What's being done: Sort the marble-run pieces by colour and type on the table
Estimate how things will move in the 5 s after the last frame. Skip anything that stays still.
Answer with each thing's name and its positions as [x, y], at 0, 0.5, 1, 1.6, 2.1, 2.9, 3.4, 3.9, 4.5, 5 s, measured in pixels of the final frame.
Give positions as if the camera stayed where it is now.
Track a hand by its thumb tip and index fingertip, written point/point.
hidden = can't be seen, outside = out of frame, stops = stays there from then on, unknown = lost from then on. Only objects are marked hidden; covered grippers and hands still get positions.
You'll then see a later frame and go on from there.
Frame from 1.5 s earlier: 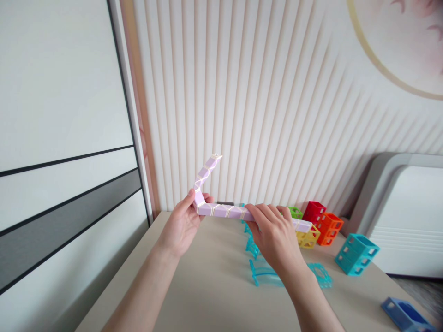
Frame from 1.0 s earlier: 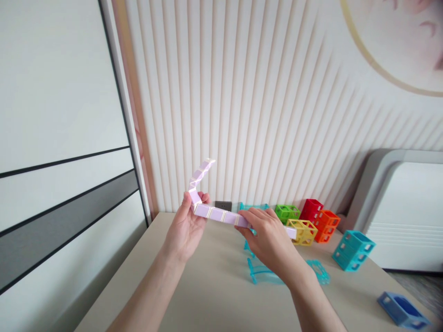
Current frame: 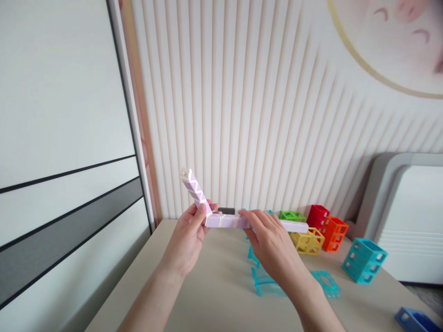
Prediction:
purple and white snake puzzle: [237, 221] [235, 227] [237, 221] [245, 220] [243, 224] [236, 225] [240, 248] outside outside outside
dark blue block: [419, 322] [419, 322] [419, 322] [419, 322] [419, 322] [419, 322] [419, 322] [419, 322] outside [392, 305]
left hand: [203, 202]/[210, 202] [196, 199]/[204, 199] [195, 201]/[194, 189] [193, 201]/[193, 194] [195, 201]/[197, 195] [176, 196]/[179, 187] [186, 201]/[181, 202] outside outside outside
right hand: [250, 223]/[240, 213] [239, 233]/[230, 222] [242, 230]/[237, 222] [245, 224]/[243, 214] [245, 228]/[243, 226] [245, 229]/[239, 228] [241, 267]/[247, 251] outside outside/[414, 319] [391, 309]/[388, 289]

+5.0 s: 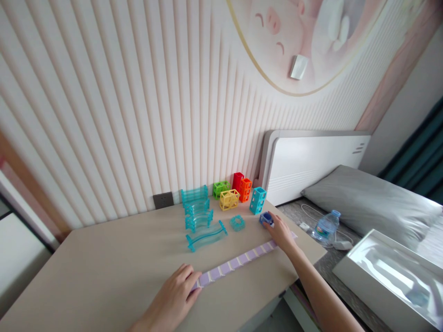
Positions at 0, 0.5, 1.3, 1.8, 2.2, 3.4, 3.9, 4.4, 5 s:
left hand: [195, 287]/[203, 284] [198, 285]/[205, 283] [199, 285]/[206, 282] [199, 286]/[206, 282] [199, 284]/[206, 281] [171, 304]/[179, 285] unknown
right hand: [266, 222]/[267, 212] [270, 228]/[269, 218] [257, 205]/[263, 201] [255, 204]/[259, 203] unknown

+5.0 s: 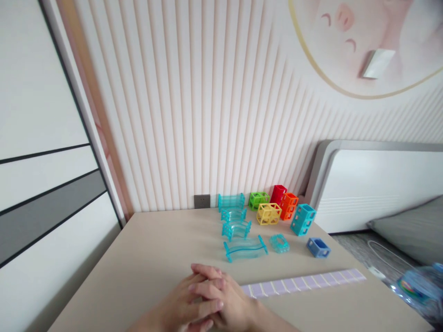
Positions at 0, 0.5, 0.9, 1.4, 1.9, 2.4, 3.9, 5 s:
clear teal wavy track: [245, 248] [245, 248] [245, 248] [245, 248] [245, 248] [245, 248] [149, 230] [144, 230]
clear teal wavy track: [245, 253] [245, 253] [245, 253] [245, 253] [245, 253] [245, 253] [190, 237] [191, 244]
left hand: [205, 322]/[225, 313] [206, 314]/[225, 311] [209, 311]/[225, 307] [207, 311]/[226, 304] [196, 281]/[209, 266] [194, 271]/[204, 269] [146, 235]/[146, 232] [155, 237]/[155, 240]
right hand: [196, 329]/[186, 290] [204, 315]/[189, 292] [206, 313]/[189, 296] [206, 311]/[190, 294] [228, 258]/[219, 248] [239, 254]/[237, 239] [198, 241]/[191, 230] [239, 237]/[231, 225]

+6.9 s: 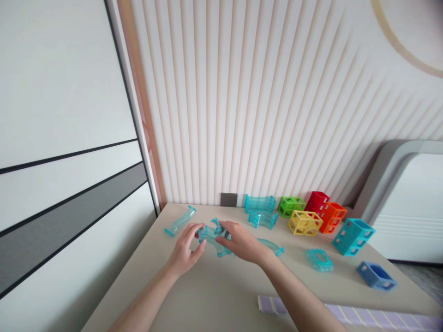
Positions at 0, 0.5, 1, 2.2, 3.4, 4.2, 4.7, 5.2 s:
clear teal curved track: [213, 240] [197, 260] [190, 266] stops
clear teal curved track: [221, 229] [229, 220] [219, 221] stops
clear teal curved track: [263, 221] [263, 221] [263, 221] [257, 223] [198, 222] stops
clear teal curved track: [263, 219] [263, 219] [263, 219] [257, 220] [209, 211] [220, 212] stops
clear teal curved track: [263, 216] [263, 216] [263, 216] [257, 217] [208, 206] [195, 208] stops
left hand: [201, 238]/[203, 225] [196, 235]/[202, 234] [196, 236]/[199, 243] [194, 236]/[199, 240] [197, 234]/[194, 226] [193, 235]/[196, 232] [204, 238]/[204, 232] [205, 245]/[210, 239]
right hand: [218, 239]/[215, 225] [230, 228]/[229, 218] [218, 224]/[220, 218] [261, 225]/[261, 219] [211, 211]/[213, 205] [198, 210]/[199, 203] [246, 240]/[243, 234] [252, 246]/[250, 236]

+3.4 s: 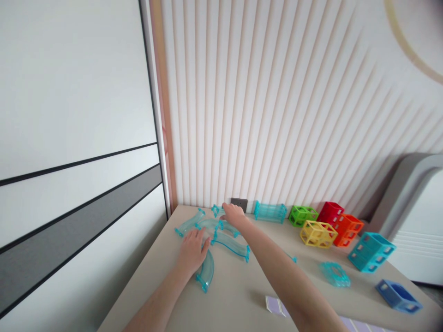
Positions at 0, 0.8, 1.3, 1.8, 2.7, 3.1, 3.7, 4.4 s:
clear teal curved track: [223, 215] [233, 217] stops
clear teal curved track: [219, 210] [207, 212] [209, 214] stops
yellow cube: [311, 230] [311, 230] [311, 230] [311, 230] [311, 230] [310, 232] [252, 223] [233, 239]
yellow cube: [326, 231] [326, 231] [326, 231] [326, 231] [326, 231] [325, 233] [268, 222] [250, 239]
yellow cube: [311, 238] [311, 238] [311, 238] [311, 238] [311, 238] [307, 240] [256, 241] [234, 260]
yellow cube: [327, 239] [327, 239] [327, 239] [327, 239] hidden hidden [272, 238] [253, 261]
left hand: [208, 237]/[205, 229] [204, 238]/[207, 235] [216, 242]/[215, 236] [217, 249]/[221, 243] [212, 240]/[216, 239] [213, 241]/[217, 242] [230, 257]/[233, 239] [229, 256]/[231, 235]
right hand: [222, 216]/[223, 210] [209, 213]/[210, 206] [258, 247]/[255, 240] [264, 254]/[261, 244] [307, 236]/[313, 225] [308, 236]/[315, 231] [269, 245]/[274, 245] [261, 259]/[257, 247]

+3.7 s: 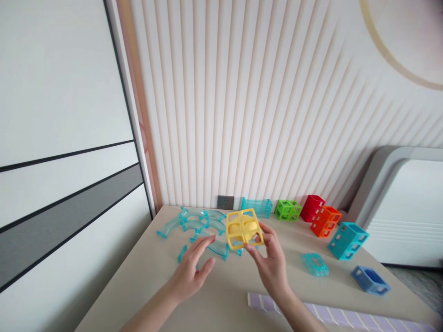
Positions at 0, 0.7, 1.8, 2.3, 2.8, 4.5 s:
yellow cube: [234, 220] [214, 238] [212, 247] [209, 239] [199, 231] [162, 244]
yellow cube: [249, 219] [230, 237] [231, 250] [239, 244] [240, 244] hidden
yellow cube: [236, 239] [213, 261] [207, 282] [204, 281] [195, 270] [157, 279]
yellow cube: [253, 235] [232, 260] [229, 295] [236, 287] [236, 284] hidden
left hand: [211, 257]/[214, 238] [207, 257]/[213, 234] [203, 289]/[221, 240] [197, 280]/[216, 235] [193, 254]/[202, 226] [159, 276]/[170, 242]
right hand: [250, 242]/[255, 242] [242, 257]/[239, 245] [237, 306]/[223, 248] [244, 295]/[224, 249] [245, 279]/[226, 249] unknown

